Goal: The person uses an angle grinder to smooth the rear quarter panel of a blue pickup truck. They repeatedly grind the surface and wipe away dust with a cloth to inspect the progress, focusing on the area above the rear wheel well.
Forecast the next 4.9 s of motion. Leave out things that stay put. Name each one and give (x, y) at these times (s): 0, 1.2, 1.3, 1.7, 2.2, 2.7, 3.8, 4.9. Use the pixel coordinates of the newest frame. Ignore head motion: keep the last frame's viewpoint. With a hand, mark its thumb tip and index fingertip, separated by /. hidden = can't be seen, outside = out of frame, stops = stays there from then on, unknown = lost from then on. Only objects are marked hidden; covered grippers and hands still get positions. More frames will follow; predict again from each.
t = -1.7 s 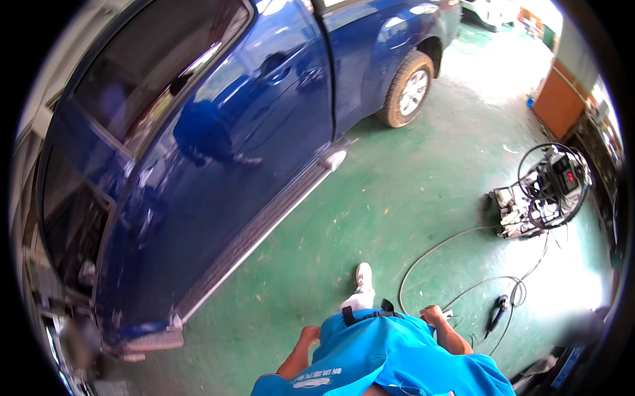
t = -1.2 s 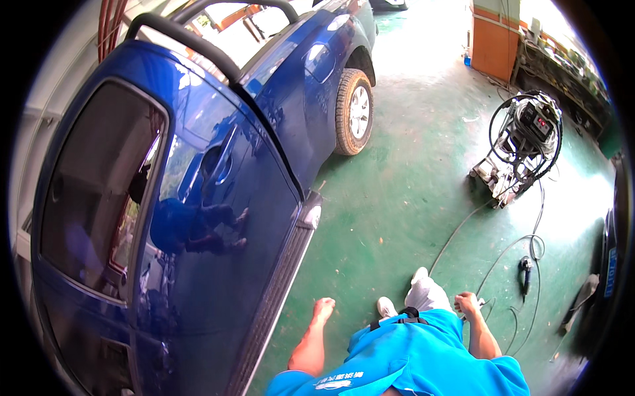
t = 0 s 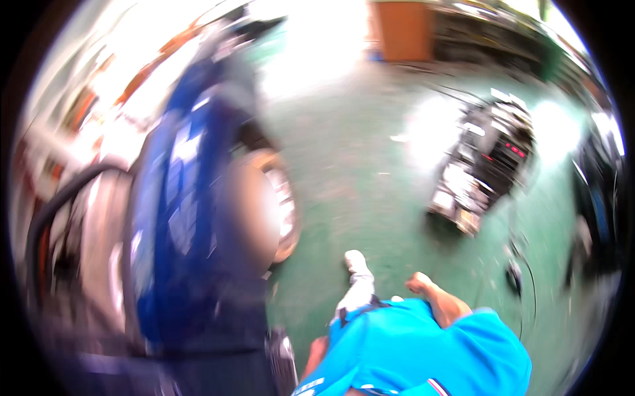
pair of white work gloves with blue cuffs: hidden (511, 144) (517, 149) (468, 74) (335, 92) (295, 93) (278, 61) (293, 54)
left hand: (329, 339)/(330, 340) (322, 236)/(321, 240) (330, 220)/(328, 224) (361, 143)/(359, 146) (333, 90)/(336, 95) (299, 95)/(300, 99) (278, 64)/(280, 64) (297, 54)/(294, 57)
right hand: (405, 286)/(410, 290) (517, 146)/(520, 149) (525, 152)/(527, 152) (477, 78)/(476, 73) (339, 93)/(338, 89) (298, 86)/(296, 84) (281, 55)/(277, 59) (294, 51)/(294, 56)

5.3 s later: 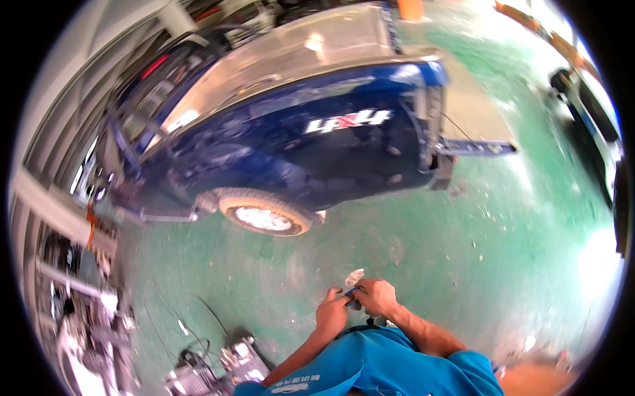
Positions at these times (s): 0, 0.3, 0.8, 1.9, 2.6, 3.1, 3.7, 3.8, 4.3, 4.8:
pair of white work gloves with blue cuffs: (353, 287) (327, 302) (300, 332) (273, 342) (274, 340) (252, 338) (257, 333) (256, 334) (283, 314) (283, 323)
left hand: (344, 304)/(351, 299) (319, 319)/(321, 317) (302, 339)/(309, 340) (280, 336)/(281, 329) (278, 331)/(284, 319) (262, 336)/(252, 315) (268, 327)/(261, 308) (251, 329)/(259, 313) (281, 345)/(275, 330) (286, 334)/(283, 319)
right hand: (355, 291)/(356, 289) (320, 318)/(320, 313) (303, 337)/(308, 334) (267, 360)/(276, 360) (271, 358)/(279, 354) (261, 362)/(266, 357) (264, 356)/(267, 352) (263, 355)/(266, 352) (281, 315)/(287, 316) (278, 317)/(279, 317)

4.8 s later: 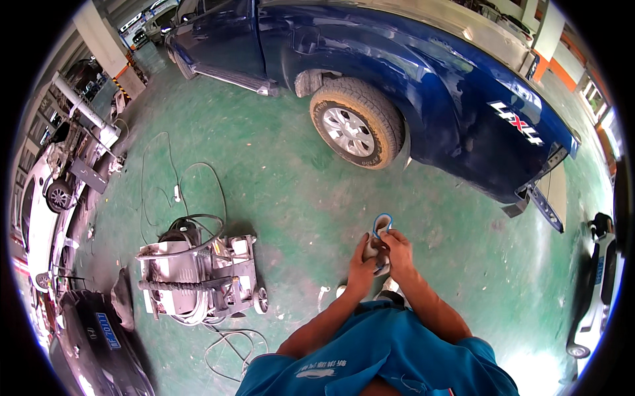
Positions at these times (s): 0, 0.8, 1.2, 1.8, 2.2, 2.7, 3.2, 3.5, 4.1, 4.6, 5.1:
pair of white work gloves with blue cuffs: (378, 243) (376, 257) (372, 260) (366, 262) (346, 269) (317, 228) (325, 180) (322, 144) (273, 125) (223, 126) (172, 150)
left hand: (375, 257)/(372, 239) (377, 263)/(371, 257) (377, 266)/(366, 257) (365, 263)/(360, 259) (346, 252)/(343, 254) (316, 226)/(314, 226) (328, 193)/(324, 193) (329, 165)/(326, 165) (280, 126)/(280, 126) (236, 118)/(236, 119) (162, 156)/(168, 155)
right hand: (381, 234)/(379, 235) (380, 255)/(378, 251) (377, 256)/(372, 253) (368, 259)/(365, 256) (345, 257)/(341, 253) (322, 230)/(322, 233) (325, 174)/(320, 178) (319, 136)/(308, 139) (265, 117)/(259, 117) (214, 116)/(209, 123) (175, 139)/(176, 144)

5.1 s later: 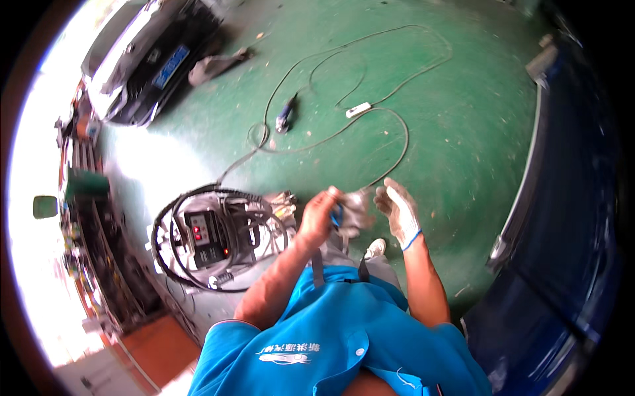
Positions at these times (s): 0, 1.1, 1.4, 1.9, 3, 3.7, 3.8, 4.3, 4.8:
pair of white work gloves with blue cuffs: (350, 212) (277, 67) (265, 51) (278, 60) (275, 51) (274, 36) (277, 34) (286, 36) (281, 90)
left hand: (336, 192)/(345, 198) (266, 89)/(268, 79) (271, 69)/(266, 67) (270, 51)/(265, 52) (268, 57)/(276, 56) (291, 38)/(296, 35) (285, 30)/(289, 32) (289, 31)/(299, 27) (288, 87)/(287, 87)
right hand: (389, 190)/(386, 182) (280, 60)/(278, 61) (274, 39)/(273, 42) (265, 41)/(273, 48) (273, 49)/(275, 52) (269, 49)/(271, 50) (269, 48)/(271, 50) (276, 57)/(277, 57) (284, 99)/(286, 103)

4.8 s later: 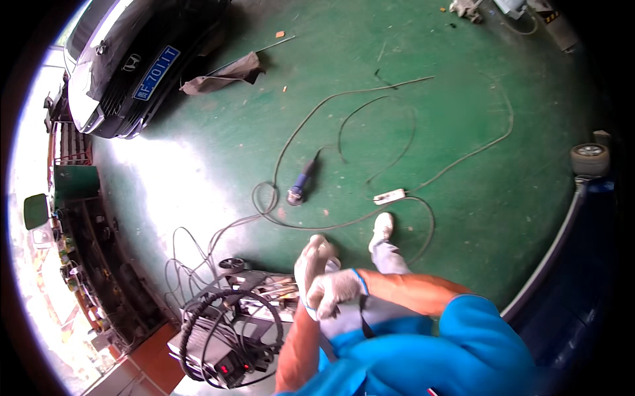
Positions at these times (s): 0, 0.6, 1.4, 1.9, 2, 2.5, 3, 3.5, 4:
blue corded angle grinder: (302, 182) (300, 185) (491, 318) outside outside outside outside outside outside
white power strip: (390, 196) (390, 196) (390, 196) (390, 196) (424, 277) outside outside (425, 333) (425, 333)
left hand: (322, 256)/(319, 240) (322, 246)/(323, 246) (345, 169)/(345, 181) (386, 56)/(397, 70) (494, 101)/(504, 131) outside outside outside outside
right hand: (322, 318)/(322, 316) (301, 189)/(301, 188) (474, 320)/(481, 285) outside outside outside outside outside outside

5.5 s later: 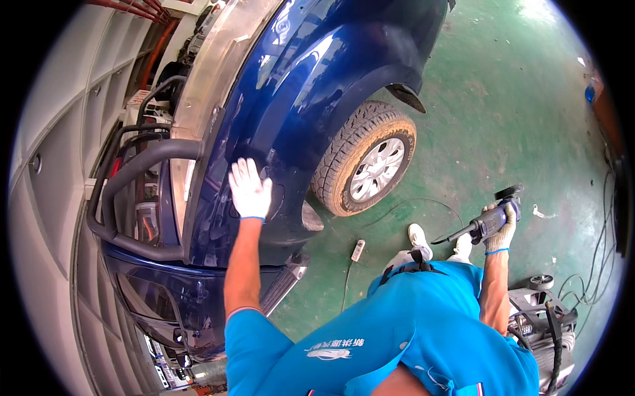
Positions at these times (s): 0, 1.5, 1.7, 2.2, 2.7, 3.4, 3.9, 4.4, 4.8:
blue corded angle grinder: (495, 218) (499, 214) (490, 199) (477, 201) (469, 201) (481, 189) (466, 201) (430, 249) (444, 251)
left hand: (269, 179)/(251, 158) (353, 262)/(352, 261) (355, 241)/(354, 236) (301, 181)/(284, 161) (283, 122)/(256, 102) (288, 151)/(256, 146) (369, 278)/(371, 278) (361, 302)/(366, 303) (350, 284)/(352, 282)
right hand: (509, 203)/(498, 202) (512, 204)/(500, 197) (504, 186)/(494, 177) (490, 186)/(480, 179) (483, 187)/(471, 184) (490, 171)/(477, 169) (472, 182)/(462, 179) (431, 231)/(423, 225) (453, 237)/(441, 235)

